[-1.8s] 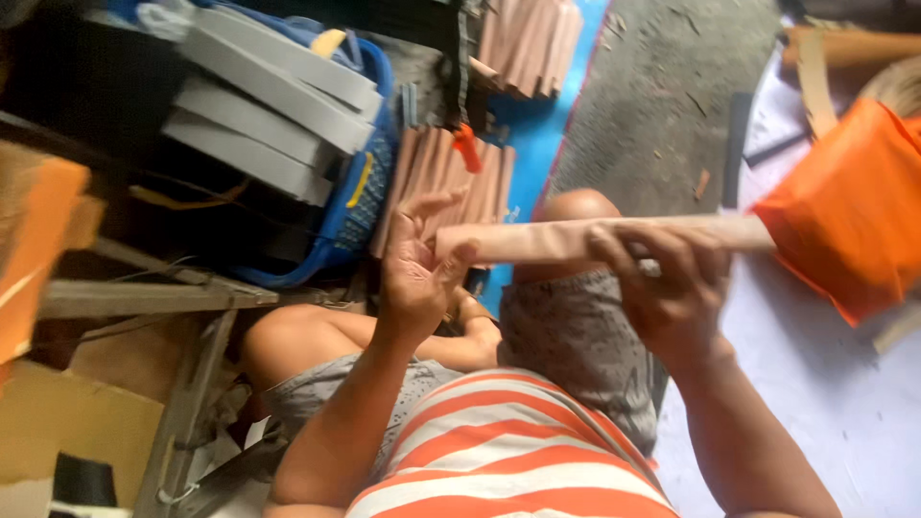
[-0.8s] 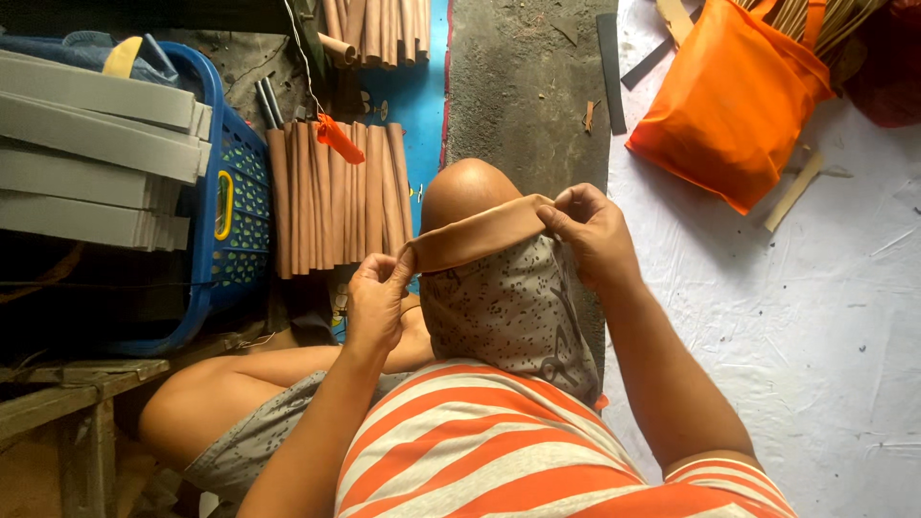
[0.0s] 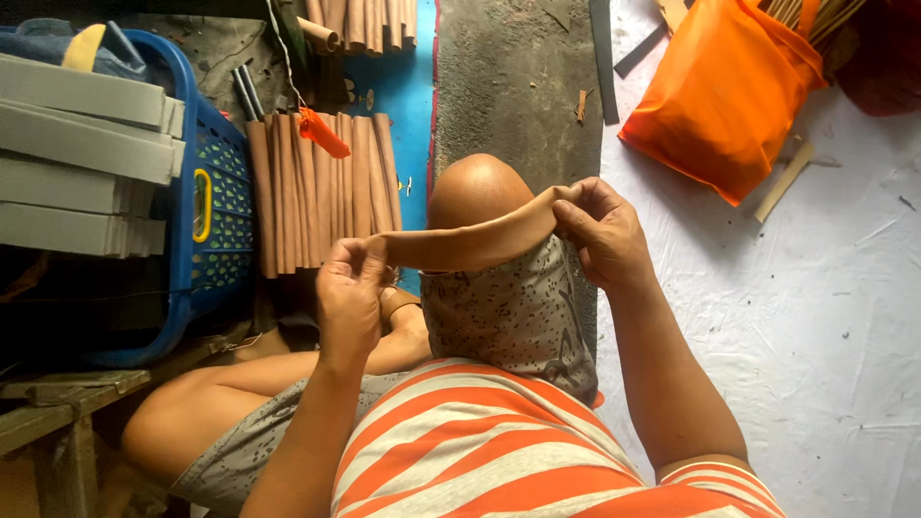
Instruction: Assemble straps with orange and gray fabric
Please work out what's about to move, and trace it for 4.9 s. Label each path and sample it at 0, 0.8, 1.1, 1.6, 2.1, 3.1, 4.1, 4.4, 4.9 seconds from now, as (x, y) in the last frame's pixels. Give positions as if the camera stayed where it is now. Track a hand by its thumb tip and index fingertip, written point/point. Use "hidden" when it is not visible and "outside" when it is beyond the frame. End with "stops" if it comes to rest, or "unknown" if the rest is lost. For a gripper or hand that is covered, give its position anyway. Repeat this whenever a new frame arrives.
flattened tan leather strap: (468, 246) (469, 236) (462, 225) (460, 225) (451, 217) (466, 192) (445, 192) (454, 200) (462, 216)
left hand: (380, 240)/(379, 252) (292, 271)/(292, 283) (348, 240)/(354, 257) (339, 235)/(338, 245) (329, 232)/(335, 242) (336, 235)/(324, 219) (307, 206)/(304, 202) (428, 227)/(408, 170) (443, 216)/(447, 211)
right hand: (559, 205)/(566, 200) (630, 186)/(640, 185) (559, 187)/(566, 190) (560, 175)/(565, 175) (573, 176)/(567, 196) (585, 182)/(588, 133) (546, 192)/(553, 151) (546, 182)/(552, 165) (500, 202)/(502, 204)

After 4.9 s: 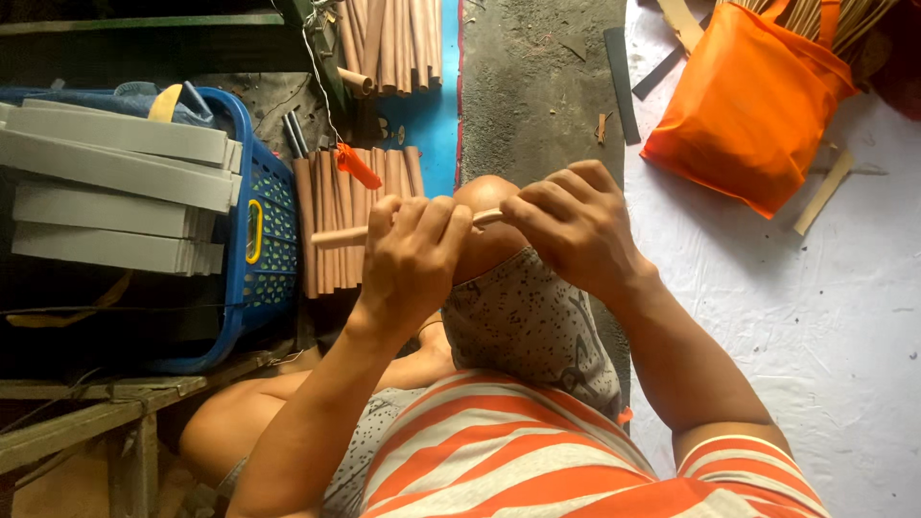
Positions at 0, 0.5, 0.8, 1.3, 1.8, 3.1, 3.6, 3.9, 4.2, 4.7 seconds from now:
flattened tan leather strap: (472, 220) (486, 231) (479, 236) (463, 243) (472, 245) (476, 246) (479, 225) (485, 223) (480, 218) (360, 202)
left hand: (455, 221)/(460, 217) (472, 255)/(459, 220) (396, 244)/(368, 226) (380, 254)/(370, 261) (371, 259)/(361, 276) (376, 259)/(372, 262) (388, 241)/(384, 256) (391, 236)/(387, 250) (400, 233)/(398, 246) (368, 216)/(360, 168)
right hand: (505, 206)/(508, 208) (540, 235)/(544, 208) (562, 208)/(573, 195) (561, 211)/(573, 217) (581, 206)/(584, 207) (580, 200)/(574, 210) (576, 193)/(574, 204) (587, 179)/(586, 195) (560, 189)/(558, 200) (503, 214)/(508, 231)

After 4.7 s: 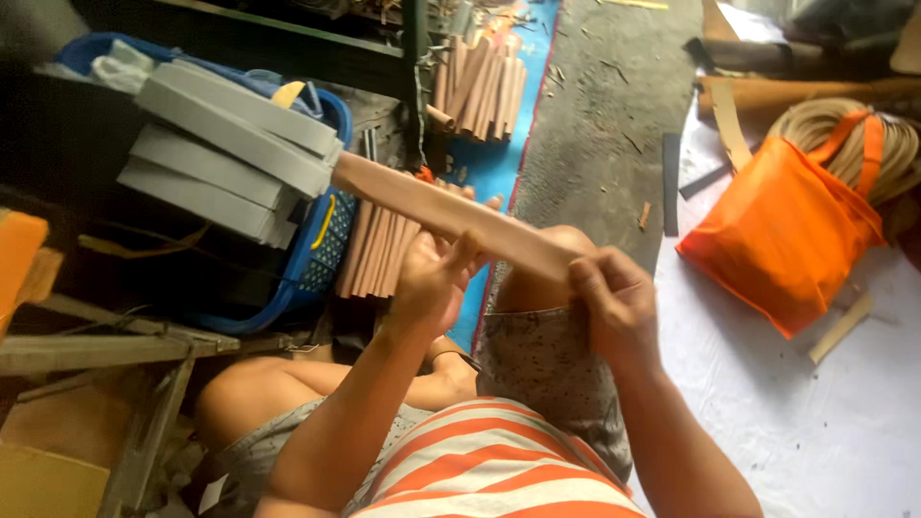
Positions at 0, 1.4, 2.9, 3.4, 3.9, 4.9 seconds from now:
tan leather tube: hidden hidden (420, 255) (498, 202) (452, 179) (474, 144)
orange fabric piece on a wire: (424, 176) (424, 176) (424, 176) (421, 177) (428, 190) (431, 157)
left hand: (473, 231)/(466, 191) (300, 259)/(324, 246) (398, 241)/(397, 235) (436, 199)/(423, 152) (420, 172)/(425, 153) (434, 159)/(434, 151)

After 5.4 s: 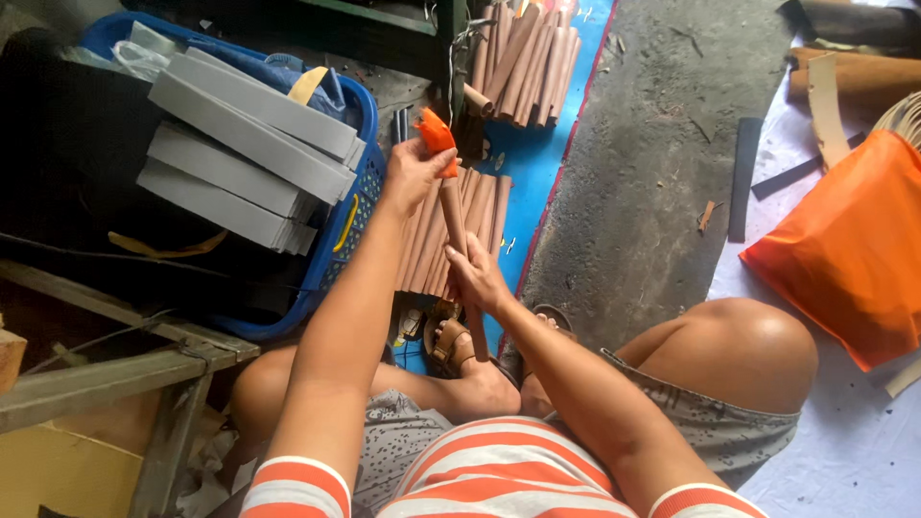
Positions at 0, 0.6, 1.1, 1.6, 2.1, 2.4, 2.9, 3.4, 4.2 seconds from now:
tan leather tube: (460, 259) (456, 203) (446, 85) (446, 87) (445, 109) (440, 109) (427, 103) (436, 107) (448, 139)
orange fabric piece on a wire: (437, 138) (454, 115) (424, 165) (442, 151) (430, 227) (430, 231) (452, 246) (455, 233) (460, 213)
gray fabric strip: hidden hidden hidden hidden hidden hidden hidden (232, 104) (299, 39)
left hand: (459, 150)/(451, 144) (440, 139)/(441, 114) (449, 76)/(449, 96) (458, 65)/(455, 83) (446, 118)/(450, 124) (460, 162)/(457, 187) (449, 135)/(449, 152) (444, 150)/(430, 162) (450, 166)/(441, 150)
right hand: (449, 247)/(449, 248) (446, 142)/(436, 151) (478, 88)/(467, 90) (446, 150)/(450, 164) (423, 250)/(423, 250) (420, 247)/(417, 248) (385, 201)/(378, 185) (276, 151)/(279, 120) (361, 76)/(343, 42)

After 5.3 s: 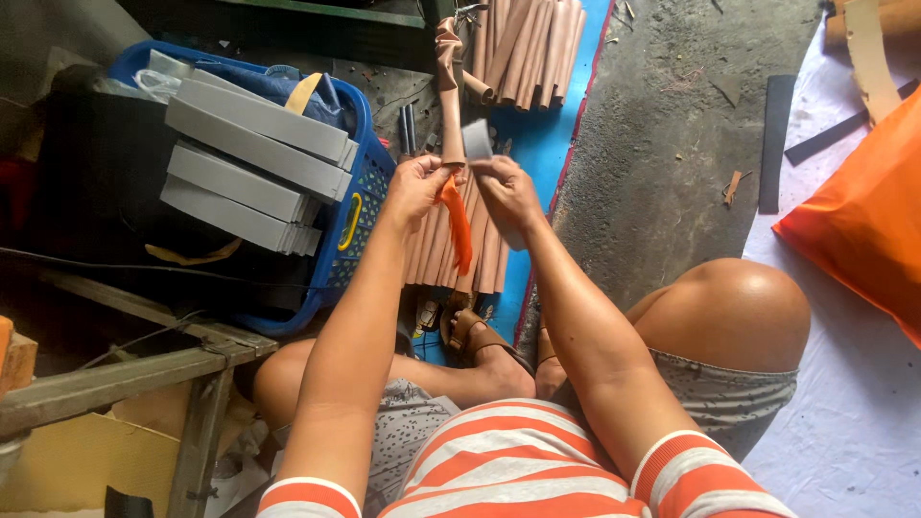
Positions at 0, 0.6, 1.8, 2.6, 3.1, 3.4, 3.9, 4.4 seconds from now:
orange fabric piece on a wire: (458, 223) (465, 210) (468, 211) (461, 199) (460, 206) stops
gray fabric strip: (486, 165) (478, 198) (484, 197) (495, 226) (485, 232) (480, 231) (475, 240) (465, 233)
left hand: (459, 163)/(458, 165) (450, 170)/(452, 160) (467, 185)/(468, 166) (462, 188)/(464, 162) (467, 175)/(469, 160) (473, 178)/(474, 167) (451, 176)/(463, 174) (460, 184)/(458, 160)
right hand: (483, 182)/(466, 164) (459, 186)/(463, 177) (457, 205)/(471, 196) (487, 194)/(479, 153) (481, 188)/(466, 173) (460, 195)/(468, 187) (463, 187)/(472, 179) (453, 143)/(457, 155)

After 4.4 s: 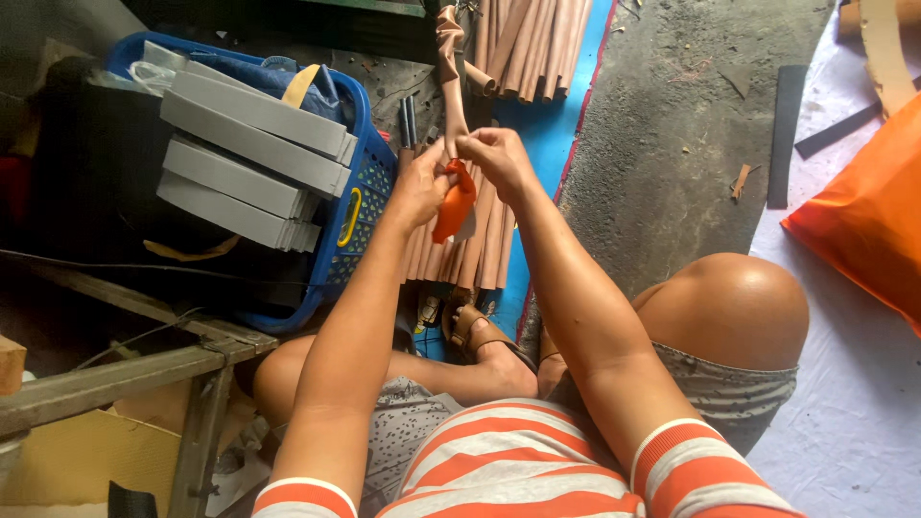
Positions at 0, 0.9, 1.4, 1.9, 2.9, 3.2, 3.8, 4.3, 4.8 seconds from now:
orange fabric piece on a wire: (453, 201) (464, 200) (464, 196) (460, 188) (472, 200) stops
gray fabric strip: (465, 226) (493, 243) (487, 230) (484, 235) (476, 246) (473, 247) (470, 235) (468, 232) hidden
left hand: (460, 176)/(458, 151) (470, 170)/(479, 153) (473, 171)/(482, 158) (458, 165)/(462, 159) (469, 159)/(466, 156) (468, 157)/(462, 158) (474, 153)/(465, 166) (445, 151)/(431, 157) (464, 154)/(458, 156)
right hand: (453, 135)/(457, 146) (483, 197)/(470, 186) (479, 175)/(468, 176) (470, 165)/(479, 160) (457, 177)/(462, 176) (458, 185)/(464, 176) (461, 187)/(464, 177) (462, 185)/(466, 175) (464, 200)/(482, 189)

